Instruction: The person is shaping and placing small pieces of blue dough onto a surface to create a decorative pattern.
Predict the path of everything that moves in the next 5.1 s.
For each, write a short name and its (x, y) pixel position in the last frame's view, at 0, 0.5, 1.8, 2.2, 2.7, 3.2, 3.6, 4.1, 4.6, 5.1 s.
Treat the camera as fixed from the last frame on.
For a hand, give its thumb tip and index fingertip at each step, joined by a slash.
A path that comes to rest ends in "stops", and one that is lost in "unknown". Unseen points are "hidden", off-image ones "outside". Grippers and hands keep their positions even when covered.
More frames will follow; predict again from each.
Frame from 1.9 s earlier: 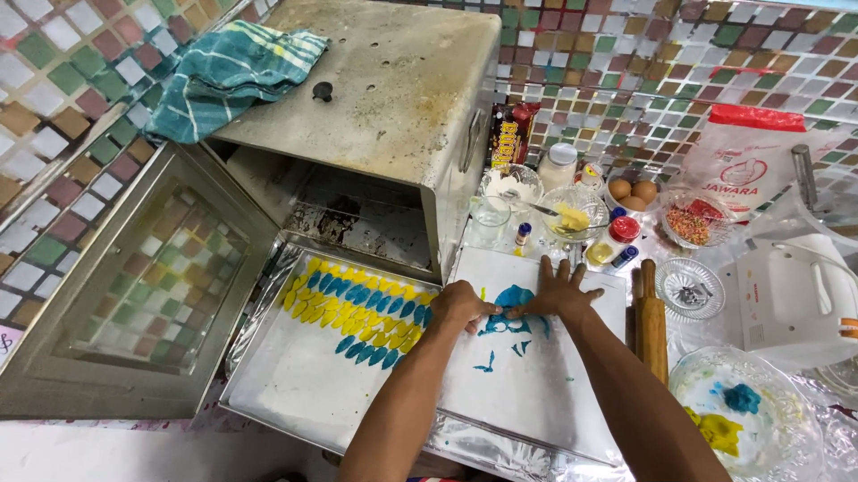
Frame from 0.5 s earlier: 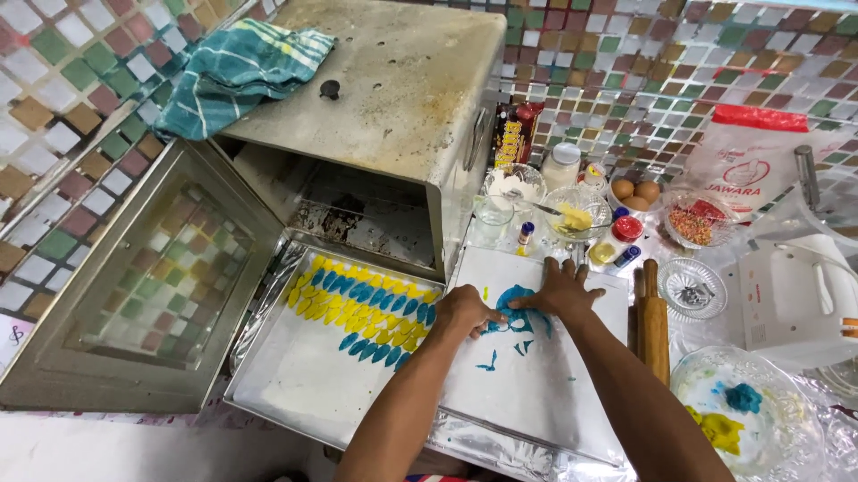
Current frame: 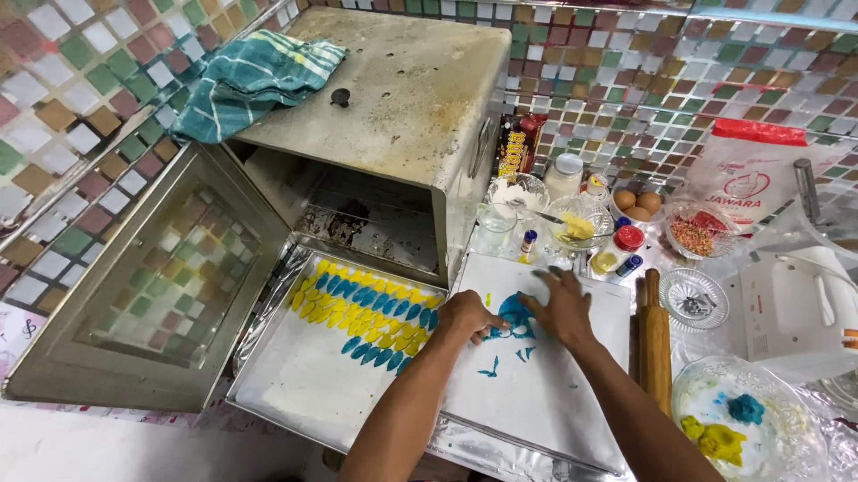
small metal leaf-shaped cookie cutter: (500, 327) (505, 324) (531, 317) (542, 311) stops
left hand: (504, 327)/(486, 330) (511, 318)/(486, 330) (494, 288)/(488, 334) (495, 305)/(485, 329) (501, 334)/(496, 324) (499, 330)/(497, 327) (488, 318)/(491, 317) (495, 326)/(495, 322) (498, 334)/(502, 318) (502, 323)/(504, 315)
right hand: (521, 296)/(532, 272) (519, 326)/(510, 311) (530, 318)/(525, 302) (537, 313)/(542, 304) (543, 311)/(549, 304) stops

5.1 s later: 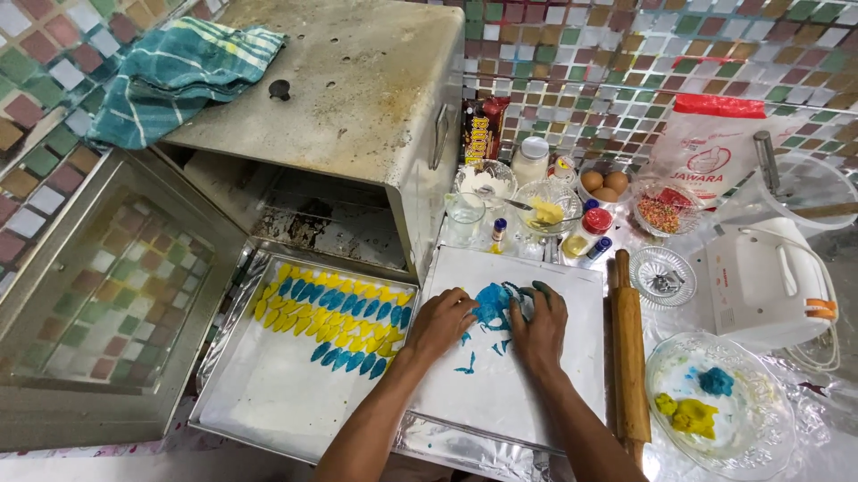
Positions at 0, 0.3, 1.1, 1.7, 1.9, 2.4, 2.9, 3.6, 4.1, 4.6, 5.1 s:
leaf-shaped blue dough piece: hidden hidden (482, 294) (429, 307) (377, 324) (307, 337) (307, 343) stops
left hand: (475, 316)/(476, 308) (476, 320)/(476, 313) (483, 293)/(488, 291) (420, 310)/(425, 305) (377, 328)/(375, 319) (297, 343)/(299, 325) (301, 347)/(303, 328) (287, 346)/(290, 338) (334, 324)/(339, 318) (468, 312)/(471, 299) (483, 306)/(488, 293)
right hand: (515, 300)/(522, 293) (515, 300)/(522, 292) (516, 300)/(522, 292) (514, 302)/(522, 295) (514, 302)/(520, 294) (513, 301)/(520, 293) (512, 301)/(520, 293) (514, 300)/(521, 292) (514, 303)/(521, 293) (508, 306)/(507, 289) (508, 307)/(505, 287)

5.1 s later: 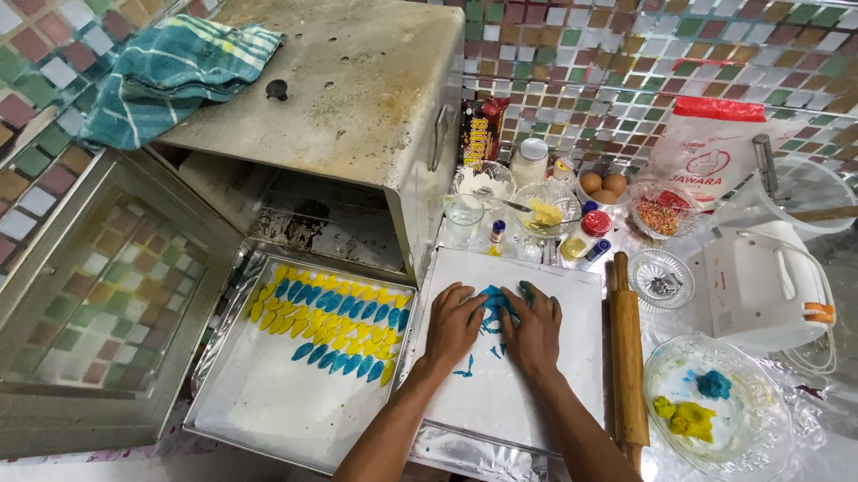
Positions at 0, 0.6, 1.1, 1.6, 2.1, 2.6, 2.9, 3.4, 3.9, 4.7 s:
left hand: (481, 309)/(486, 296) (473, 307)/(479, 299) (473, 309)/(479, 305) (486, 315)/(489, 302) (489, 314)/(489, 302) (483, 309)/(482, 285) (465, 303)/(468, 286) (464, 301)/(467, 289) (467, 304)/(469, 294) (470, 307)/(470, 297)
right hand: (506, 310)/(503, 290) (536, 306)/(528, 288) (534, 305)/(525, 290) (517, 310)/(505, 293) (515, 316)/(503, 297) (516, 315)/(512, 286) (516, 306)/(506, 290) (503, 302)/(501, 302) (503, 300)/(502, 305) (499, 303)/(500, 312)

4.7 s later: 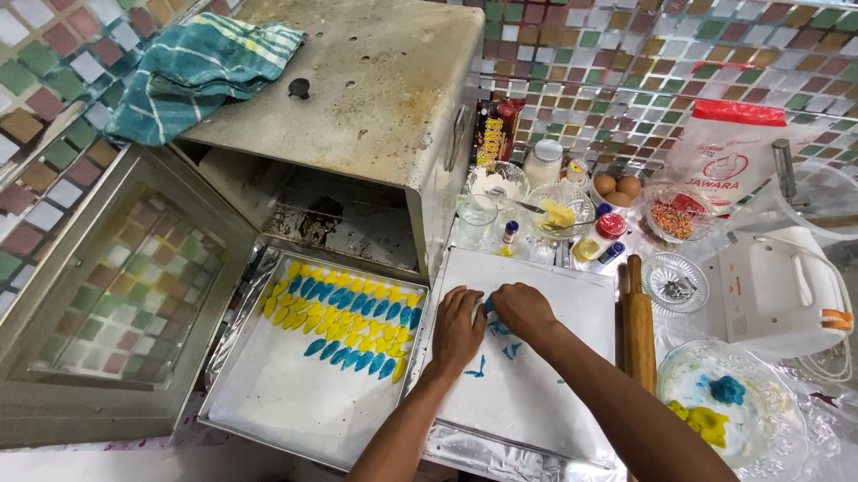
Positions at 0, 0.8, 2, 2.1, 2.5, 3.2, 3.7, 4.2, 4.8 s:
small metal leaf-shaped cookie cutter: hidden hidden (517, 282) (525, 280) (530, 293) (528, 288) (526, 284) (513, 309) (539, 303)
leaf-shaped blue dough piece: hidden hidden hidden hidden hidden hidden hidden (504, 295) (475, 295)
left hand: (481, 306)/(482, 297) (481, 308)/(481, 298) (479, 305)/(481, 297) (480, 306)/(481, 297) (502, 325)/(508, 318) (497, 321)/(498, 312) (492, 315)/(492, 302) (495, 320)/(503, 303) (471, 301)/(471, 293)
right hand: (511, 303)/(511, 312) (511, 304)/(510, 312) (516, 292)/(513, 277) (522, 292)/(522, 276) (531, 306)/(532, 291) (512, 315)/(513, 302) (504, 291)/(505, 280) (510, 325)/(499, 287) (544, 309)/(538, 296)

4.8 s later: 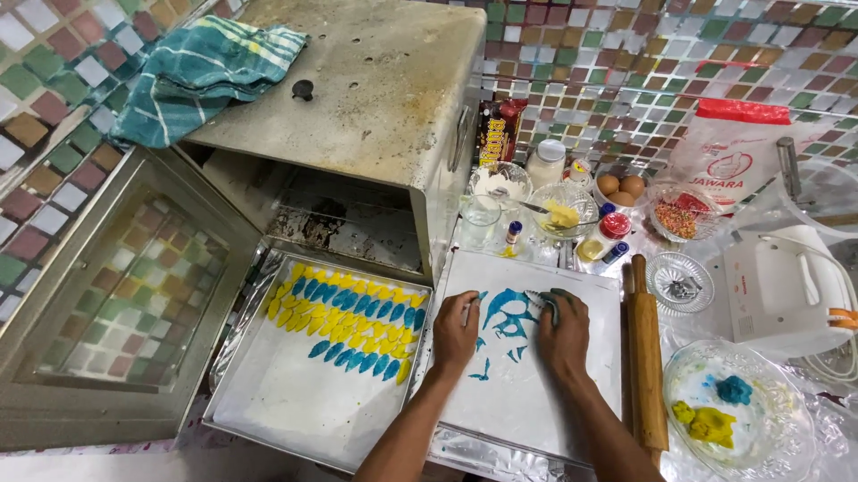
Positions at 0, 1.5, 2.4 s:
leaf-shaped blue dough piece: (480, 296) (308, 343) (307, 342)
left hand: (477, 302)/(476, 294) (298, 344)/(304, 340) (301, 338)/(307, 337)

